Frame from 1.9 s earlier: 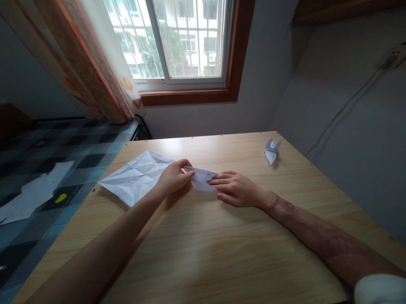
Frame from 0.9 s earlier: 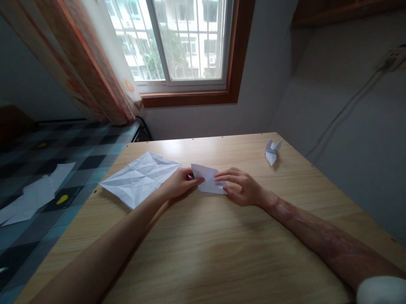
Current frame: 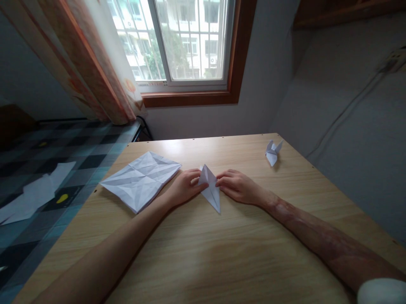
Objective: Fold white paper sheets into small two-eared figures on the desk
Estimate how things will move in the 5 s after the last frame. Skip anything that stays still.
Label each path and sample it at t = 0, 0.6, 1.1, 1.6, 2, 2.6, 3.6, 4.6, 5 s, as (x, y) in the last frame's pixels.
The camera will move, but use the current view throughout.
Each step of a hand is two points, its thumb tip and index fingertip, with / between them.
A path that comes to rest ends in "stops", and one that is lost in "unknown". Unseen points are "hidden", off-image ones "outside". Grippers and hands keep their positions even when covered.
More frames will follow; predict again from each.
left hand: (210, 183)/(210, 185) (203, 179)/(207, 190) (210, 187)/(208, 180) (213, 198)/(215, 181) (211, 198)/(214, 183) (209, 194)/(213, 180) (199, 209)/(217, 194) (207, 184)/(204, 185) (207, 190)/(220, 185)
right hand: (221, 188)/(215, 189) (223, 186)/(214, 180) (222, 193)/(214, 193) (220, 194)/(213, 184) (218, 194)/(216, 180) (218, 191)/(218, 179) (222, 184)/(218, 179) (221, 184)/(227, 189) (223, 183)/(231, 184)

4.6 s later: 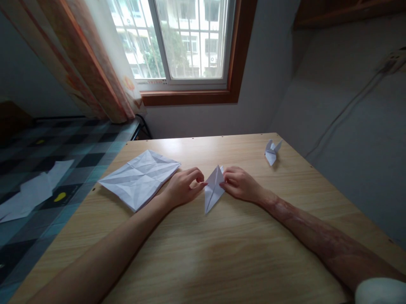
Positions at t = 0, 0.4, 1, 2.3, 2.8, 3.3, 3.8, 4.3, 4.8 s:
left hand: (206, 183)/(203, 184) (206, 189)/(219, 184) (210, 199)/(218, 184) (215, 200)/(216, 184) (211, 190)/(209, 181) (211, 195)/(209, 182) (206, 186)/(210, 186) (202, 180)/(208, 179) (204, 182)/(208, 179)
right hand: (220, 183)/(226, 188) (222, 182)/(230, 184) (221, 185)/(212, 175) (220, 186)/(212, 168) (222, 206)/(211, 174) (223, 209)/(209, 176) (224, 210)/(210, 177) (222, 205)/(210, 176) (222, 182)/(214, 180)

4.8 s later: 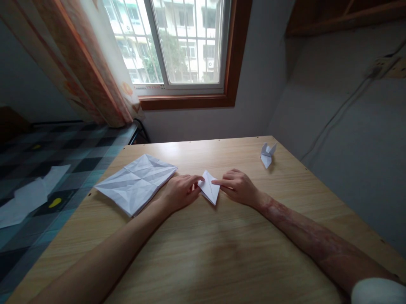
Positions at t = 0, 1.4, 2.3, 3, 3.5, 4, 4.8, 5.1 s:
partly folded white paper: (210, 187) (206, 190) (203, 196) (209, 195) (212, 192) (210, 190) stops
left hand: (200, 186)/(204, 183) (203, 186)/(204, 181) (204, 190)/(205, 189) (206, 196)/(209, 196) (207, 196)/(213, 199) (207, 194)/(205, 190) (206, 193)/(201, 186) (205, 193)/(202, 190)
right hand: (218, 186)/(211, 184) (215, 197)/(213, 192) (214, 196)/(213, 197) (214, 193)/(212, 195) (215, 190)/(212, 185) (215, 190)/(215, 187) (214, 194)/(210, 183) (216, 188)/(211, 185)

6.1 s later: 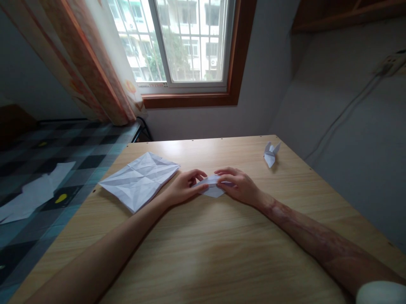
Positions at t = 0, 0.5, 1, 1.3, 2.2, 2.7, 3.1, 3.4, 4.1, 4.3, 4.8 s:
left hand: (208, 186)/(207, 180) (204, 182)/(204, 182) (202, 181)/(205, 176) (205, 187)/(206, 189) (205, 185)/(209, 183) (209, 190)/(212, 188) (208, 189)/(210, 189) (206, 189)/(212, 191) (209, 192)/(214, 192) (208, 192)/(214, 191) (209, 190)/(214, 188)
right hand: (219, 185)/(218, 185) (217, 192)/(216, 169) (218, 186)/(220, 185) (223, 183)/(222, 183) (220, 184)/(214, 185) (218, 191)/(214, 188) (218, 186)/(219, 189) (219, 186)/(218, 185) (220, 185)/(216, 175) (220, 185)/(213, 180) (218, 189)/(214, 187)

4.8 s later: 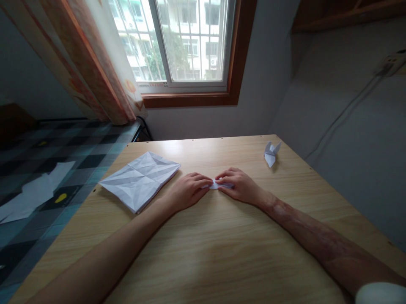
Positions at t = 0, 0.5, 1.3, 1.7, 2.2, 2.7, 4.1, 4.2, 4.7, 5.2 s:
partly folded white paper: (215, 185) (215, 185) (214, 183) (214, 184) (214, 176) (211, 176) (215, 176) stops
left hand: (210, 189)/(215, 188) (210, 189)/(215, 189) (209, 187)/(212, 187) (206, 185)/(209, 185) (206, 175)/(195, 168) (214, 182)/(214, 183) (214, 181)/(213, 181) (214, 180)/(213, 181) (213, 179)/(212, 178) (212, 179)/(211, 178)
right hand: (218, 188)/(215, 186) (218, 189)/(212, 187) (219, 187)/(216, 189) (219, 187)/(217, 187) (224, 178)/(225, 180) (219, 181)/(219, 182) (221, 183)/(222, 175) (220, 182)/(219, 173) (221, 180)/(220, 180) (216, 183)/(216, 179)

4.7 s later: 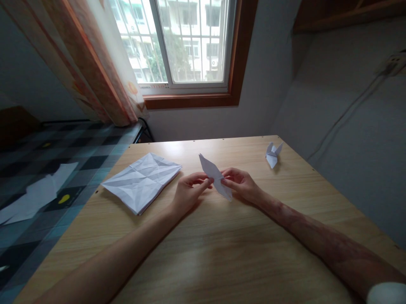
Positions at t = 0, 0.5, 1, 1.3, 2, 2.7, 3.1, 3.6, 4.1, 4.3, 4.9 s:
partly folded white paper: (216, 177) (216, 180) (217, 182) (217, 180) (216, 184) (216, 188) (216, 187) (215, 187) (216, 188) (216, 184) (216, 184)
left hand: (215, 181)/(213, 179) (214, 181)/(213, 179) (214, 182)/(216, 184) (217, 187)/(217, 184) (215, 184)/(210, 174) (218, 184)/(216, 187) (217, 184)/(216, 189) (217, 184)/(216, 187) (215, 185)/(212, 177) (214, 183)/(207, 176) (216, 187)/(215, 180)
right hand: (222, 182)/(222, 181) (218, 184)/(218, 181) (219, 183)/(221, 181) (219, 181)/(223, 182) (217, 184)/(221, 180) (216, 187)/(219, 186) (217, 184)/(219, 182) (217, 184)/(223, 173) (216, 185)/(217, 181) stops

